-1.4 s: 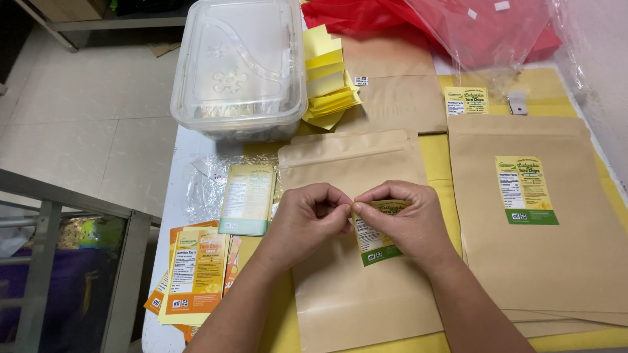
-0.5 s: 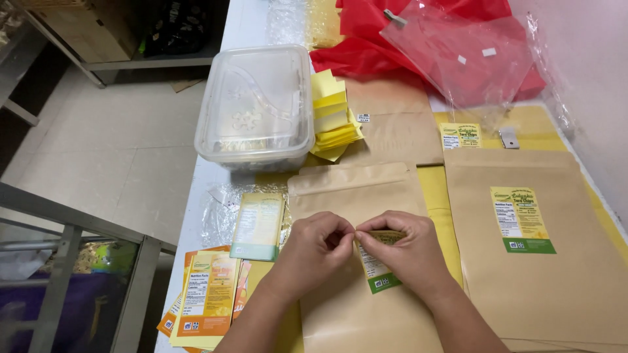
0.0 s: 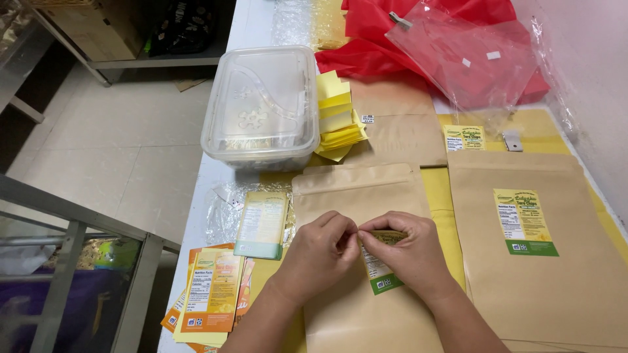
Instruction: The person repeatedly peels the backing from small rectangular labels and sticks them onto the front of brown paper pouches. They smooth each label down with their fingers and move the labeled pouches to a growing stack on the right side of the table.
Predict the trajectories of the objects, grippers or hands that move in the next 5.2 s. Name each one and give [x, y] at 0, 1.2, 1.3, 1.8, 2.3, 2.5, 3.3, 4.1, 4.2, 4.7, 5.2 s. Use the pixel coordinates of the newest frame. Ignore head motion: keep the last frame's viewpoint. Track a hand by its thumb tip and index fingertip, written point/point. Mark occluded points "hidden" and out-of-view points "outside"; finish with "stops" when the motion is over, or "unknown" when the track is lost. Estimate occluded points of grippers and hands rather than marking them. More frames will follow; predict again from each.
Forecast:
yellow and green product label: [385, 262] [390, 264] [389, 264] [387, 265] [384, 265] [377, 252] [363, 219] [367, 215] [359, 211] [365, 207] [365, 205]
yellow label backing paper: hidden hidden hidden hidden hidden hidden hidden [354, 202] [356, 208] [352, 200] [371, 190]
left hand: [351, 236]/[350, 237] [353, 240]/[358, 248] [354, 240]/[358, 247] [352, 239]/[356, 246] [349, 239]/[351, 246] [348, 231]/[352, 235] [344, 227]/[345, 230] [352, 228]/[348, 231] [363, 231]/[351, 229] [342, 213]/[338, 202] [344, 222]/[359, 205]
right hand: [361, 235]/[360, 233] [360, 241]/[363, 241] [360, 240]/[363, 241] [358, 241]/[361, 241] [356, 241]/[359, 239] [355, 238]/[365, 210] [359, 229]/[393, 190] [368, 227]/[368, 218] [363, 231]/[364, 223] [370, 222]/[367, 211] [379, 232]/[374, 198]

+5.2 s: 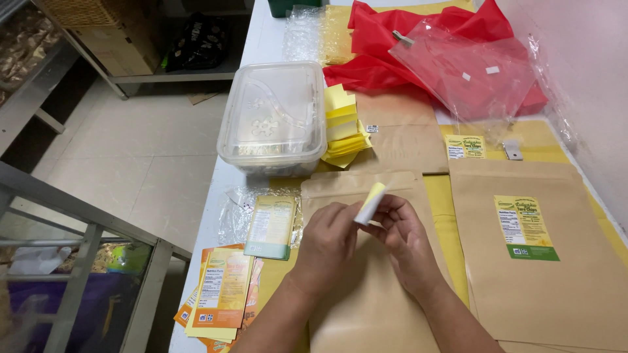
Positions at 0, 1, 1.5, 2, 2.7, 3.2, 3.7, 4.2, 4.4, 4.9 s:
yellow and green product label: [370, 206] [366, 237] [368, 243] [369, 244] [369, 244] [368, 244] [369, 235] [365, 233] [365, 244] [367, 241]
yellow label backing paper: [376, 191] hidden hidden hidden hidden hidden hidden [379, 273] outside [366, 69]
left hand: [350, 222]/[364, 205] [348, 230]/[341, 218] [351, 240]/[340, 230] [353, 241]/[343, 234] [352, 241]/[346, 229] [341, 245]/[339, 221] [328, 281]/[364, 266] [362, 308]/[360, 308] outside [349, 85]/[352, 89]
right hand: [383, 230]/[379, 200] [371, 233]/[375, 219] [381, 235]/[387, 224] [381, 239]/[382, 232] [382, 239]/[379, 231] [384, 236]/[380, 217] [360, 208]/[347, 211] [354, 212]/[346, 213] [352, 225]/[348, 217] [365, 261]/[358, 229]

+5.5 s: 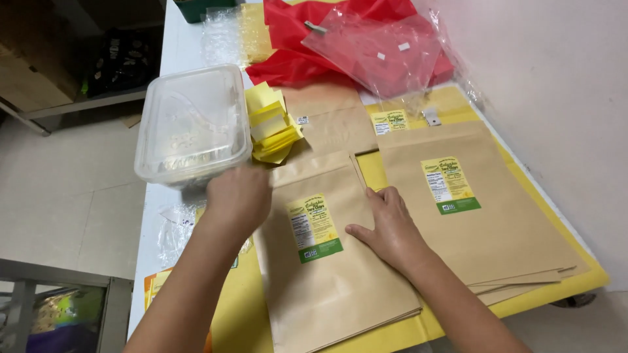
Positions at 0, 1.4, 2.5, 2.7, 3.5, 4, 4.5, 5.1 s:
yellow and green product label: [314, 227] [328, 213] [451, 179] [457, 181] stops
brown paper pouch: [328, 249] [341, 234] [461, 199] [467, 201] stops
yellow and green product label: hidden hidden [212, 238] [212, 236] [234, 231] [328, 236] [332, 236] [334, 238]
left hand: [263, 184]/[257, 183] [246, 244]/[235, 226] [217, 240]/[194, 240] [214, 240]/[188, 233] [217, 222]/[221, 222] [303, 214]/[305, 214] [301, 220]/[306, 222] [304, 225]/[307, 226]
right hand: [349, 226]/[371, 190] [383, 199]/[390, 175] [498, 166]/[500, 151] [499, 167]/[502, 146] [303, 214]/[303, 183] [310, 202]/[316, 189] [307, 222]/[310, 196] [311, 225]/[311, 193]

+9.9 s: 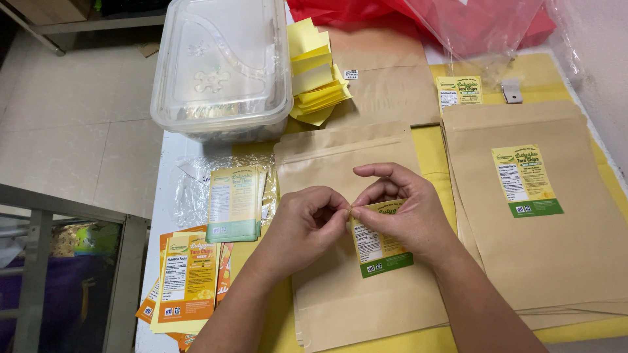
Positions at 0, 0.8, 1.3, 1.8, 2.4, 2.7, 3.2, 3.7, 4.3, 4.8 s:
yellow and green product label: [382, 238] [381, 239] [381, 238] [381, 240] [354, 188] [354, 184] [355, 177] [356, 171] [367, 176] [354, 210]
yellow label backing paper: hidden hidden hidden hidden hidden [328, 181] [341, 170] [327, 161] [335, 160] hidden
left hand: [347, 213]/[349, 217] [343, 211]/[347, 218] [344, 216]/[348, 221] [345, 215]/[349, 221] [328, 202]/[333, 204] [351, 218]/[351, 223] [348, 204]/[339, 202] [326, 186]/[315, 173] [332, 193]/[343, 186] [346, 200]/[345, 202]
right hand: [354, 216]/[357, 172] [354, 216]/[355, 171] [355, 219]/[355, 173] [354, 220]/[355, 175] [347, 203]/[380, 157] [350, 209]/[356, 189] [355, 199]/[357, 195] [356, 193]/[343, 181] [364, 208]/[349, 169] [342, 202]/[347, 189]

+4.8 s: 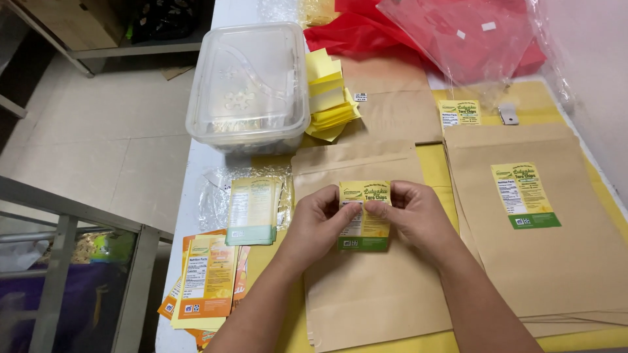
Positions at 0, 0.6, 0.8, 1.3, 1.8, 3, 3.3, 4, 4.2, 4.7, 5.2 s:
yellow and green product label: [364, 216] [364, 217] [362, 217] [365, 220] [367, 220] [365, 206] [370, 211] [368, 225] stops
yellow label backing paper: hidden hidden hidden hidden hidden [371, 217] [372, 219] [377, 74] [339, 37] [327, 64] hidden
left hand: [357, 208]/[356, 210] [349, 208]/[347, 209] [342, 209]/[330, 199] [344, 212]/[335, 207] [345, 213]/[339, 209] [335, 235]/[345, 217] [340, 233]/[345, 234] [349, 64]/[352, 66] [325, 56]/[328, 57] [313, 191]/[307, 185] [318, 249]/[301, 236]
right hand: [355, 207]/[359, 196] [362, 207]/[367, 201] [372, 204]/[379, 182] [377, 206]/[385, 196] [377, 208]/[385, 198] [345, 181]/[336, 196] [346, 180]/[337, 193] [338, 250]/[334, 209] [340, 249]/[333, 209] [396, 214]/[423, 176] [398, 218]/[428, 185]

